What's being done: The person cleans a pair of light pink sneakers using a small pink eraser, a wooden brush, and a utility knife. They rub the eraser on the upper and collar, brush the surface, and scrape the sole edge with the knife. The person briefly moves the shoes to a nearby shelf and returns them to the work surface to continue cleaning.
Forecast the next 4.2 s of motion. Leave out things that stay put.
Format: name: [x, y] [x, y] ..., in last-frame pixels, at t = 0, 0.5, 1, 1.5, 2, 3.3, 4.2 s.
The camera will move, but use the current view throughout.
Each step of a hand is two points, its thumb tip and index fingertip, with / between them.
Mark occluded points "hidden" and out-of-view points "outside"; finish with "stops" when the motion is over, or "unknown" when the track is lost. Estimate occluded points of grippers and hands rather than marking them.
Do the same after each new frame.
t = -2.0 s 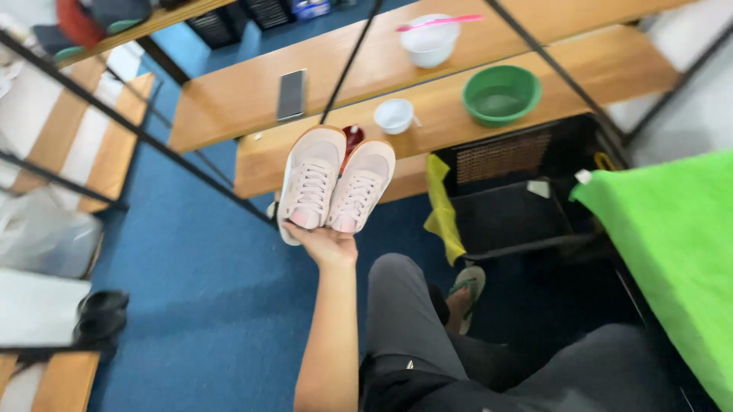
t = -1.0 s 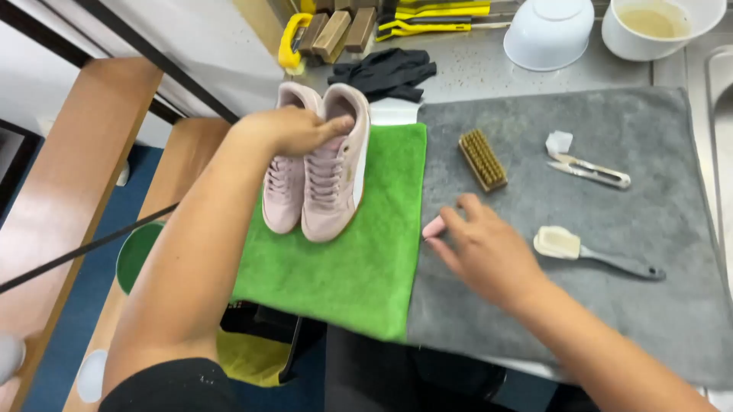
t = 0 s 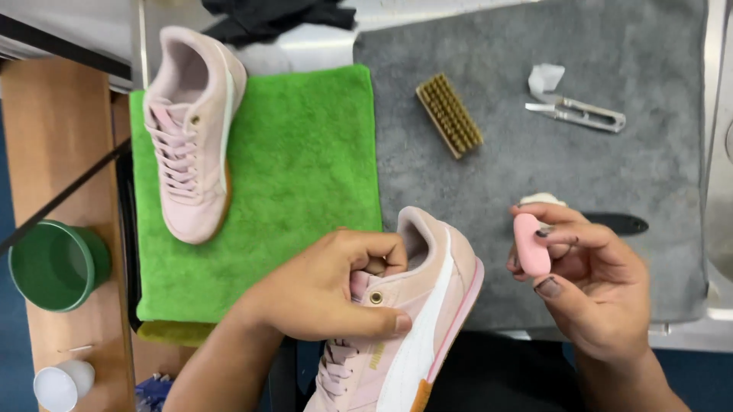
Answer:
light pink sneaker: [395, 326] [390, 350] [401, 344] [414, 342] [417, 343] [383, 312] [398, 319]
small pink eraser: [530, 244] [461, 291] [454, 291] [465, 302] [482, 267] [484, 254] [495, 251]
left hand: [408, 321]/[375, 286] [421, 330]/[408, 300] [429, 330]/[422, 301] [435, 336]/[425, 311] [436, 339]/[426, 314] [408, 297]/[397, 265] [422, 303]/[411, 295]
right hand: [545, 283]/[553, 242] [465, 328]/[470, 299] [449, 319]/[456, 305] [461, 314]/[468, 301] [474, 292]/[476, 278] [492, 281]/[507, 255] [489, 267]/[496, 237]

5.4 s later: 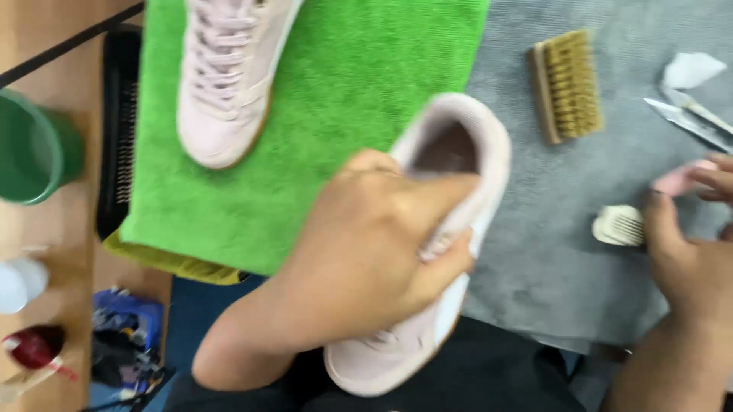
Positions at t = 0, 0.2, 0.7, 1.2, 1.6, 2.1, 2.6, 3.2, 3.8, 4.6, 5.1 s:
light pink sneaker: [424, 252] [412, 161] [404, 172] stops
light pink sneaker: [233, 55] [233, 55] [233, 55] [225, 20] outside outside outside outside outside outside outside
silver thread snips: [694, 119] [694, 119] [718, 133] outside [275, 140] [178, 112] [170, 107] [164, 107] [164, 105] [138, 129] [157, 151]
left hand: [472, 236]/[466, 213] [457, 142]/[437, 138] [219, 181]/[83, 111] [228, 151]/[151, 121] [207, 135]/[129, 97] [183, 126]/[123, 86] [180, 128]/[122, 88] [169, 129]/[124, 89] [162, 129]/[127, 104] [191, 135]/[126, 95] [196, 150]/[124, 103]
right hand: [665, 197]/[702, 170] outside unknown

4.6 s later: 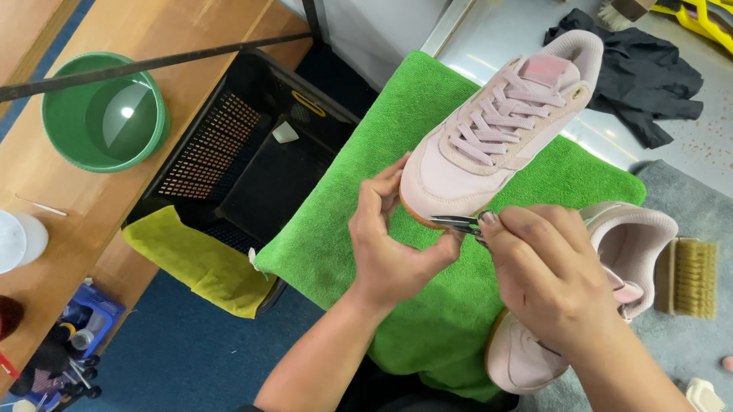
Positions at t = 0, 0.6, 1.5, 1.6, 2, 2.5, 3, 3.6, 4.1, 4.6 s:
light pink sneaker: [502, 128] [521, 142] [574, 135] [581, 141] [633, 155] [667, 133] [669, 143] stops
silver thread snips: [465, 224] [482, 250] [714, 350] [732, 360] outside outside outside outside outside outside
left hand: [459, 228]/[410, 175] [481, 249]/[423, 186] [554, 236]/[497, 167] [558, 241]/[504, 175] [608, 259]/[593, 186] [670, 220]/[696, 113] [669, 239]/[714, 136] [667, 241]/[718, 138] [674, 242]/[719, 147] [673, 243]/[709, 145]
right hand: [493, 234]/[490, 226] [506, 268]/[507, 260] [710, 359]/outside [726, 370]/outside outside outside outside outside outside outside

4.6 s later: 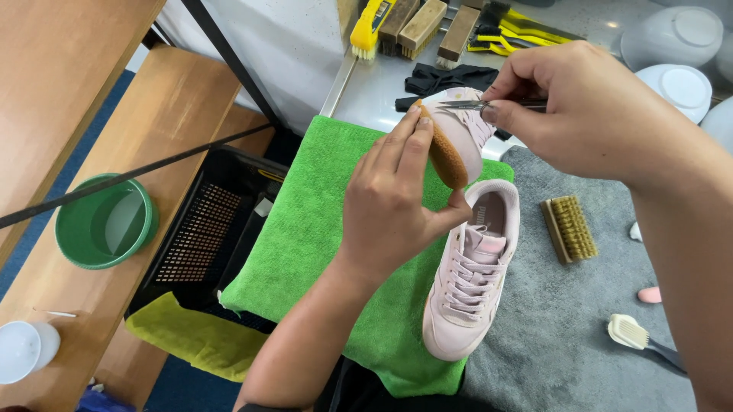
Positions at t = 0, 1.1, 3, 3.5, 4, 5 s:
light pink sneaker: [471, 271] [471, 271] [553, 301] [529, 310] [524, 312] [513, 307]
light pink sneaker: [455, 133] [359, 118] [388, 164] stops
small pink eraser: [653, 295] [653, 295] [653, 295] [661, 295] [560, 329] [555, 311]
silver thread snips: [472, 105] [667, 244] [663, 264] stops
left hand: [461, 190]/[430, 123] [310, 161]/[288, 156] [563, 302]/[545, 271] [545, 316]/[525, 286] [536, 318]/[519, 290] [530, 314]/[518, 290]
right hand: [488, 110]/[493, 116] [679, 261]/[681, 248] [688, 310]/[706, 288] [644, 307]/[669, 290] [554, 355]/[561, 338] [547, 335]/[551, 321]

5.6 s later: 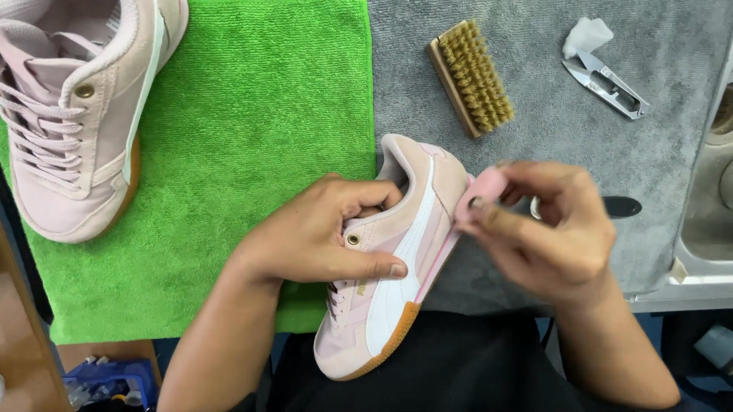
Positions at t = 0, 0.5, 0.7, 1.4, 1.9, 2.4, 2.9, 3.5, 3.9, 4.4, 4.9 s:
light pink sneaker: [389, 259] [387, 261] [385, 259] [385, 280] [398, 280] [394, 289] [395, 269] [403, 260] [401, 261] [398, 263] [395, 264]
small pink eraser: [480, 196] [492, 190] [447, 244] [591, 156] [591, 156] [591, 156] [566, 152] [488, 198] [472, 233] [473, 213] [493, 213]
black-handled white suede brush: [585, 207] [585, 207] [585, 207] [585, 207] [585, 207] [585, 207] [580, 191] [590, 188] stops
left hand: [407, 273]/[389, 241] [404, 272]/[386, 241] [404, 272]/[385, 240] [400, 241]/[407, 202] [412, 229]/[418, 195] [408, 256]/[408, 213] [418, 279]/[392, 242] [434, 269]/[412, 246] stops
right hand: [462, 218]/[476, 208] [476, 215]/[488, 203] [439, 274]/[445, 259] [479, 287]/[449, 210] [533, 247]/[452, 180] [567, 191]/[540, 125] [559, 161]/[576, 135] [462, 238]/[486, 217] [447, 267]/[470, 248] [457, 241]/[475, 224] [468, 255]/[485, 234]

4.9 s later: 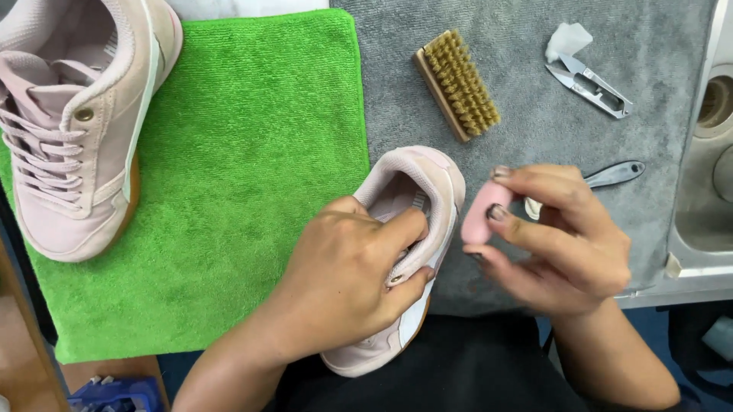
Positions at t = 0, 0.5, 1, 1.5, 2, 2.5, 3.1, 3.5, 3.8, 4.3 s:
small pink eraser: [486, 212] [440, 250] [472, 215] [437, 253] [460, 210] [454, 245] [452, 258] [441, 261] [446, 254] [452, 279]
left hand: [431, 272]/[413, 247] [429, 272]/[413, 248] [435, 271]/[414, 250] [432, 274]/[410, 255] [435, 266]/[429, 228] [431, 265]/[434, 223] [433, 266]/[406, 260] [432, 269]/[409, 257] [435, 274]/[412, 258] [427, 279]/[415, 261]
right hand: [464, 253]/[479, 232] [437, 284]/[454, 261] [457, 248]/[474, 230] [440, 280]/[453, 258] [449, 247]/[464, 229] [455, 270]/[469, 253] [448, 283]/[466, 266] [438, 294]/[454, 278] [442, 284]/[456, 266] [447, 288]/[465, 270]

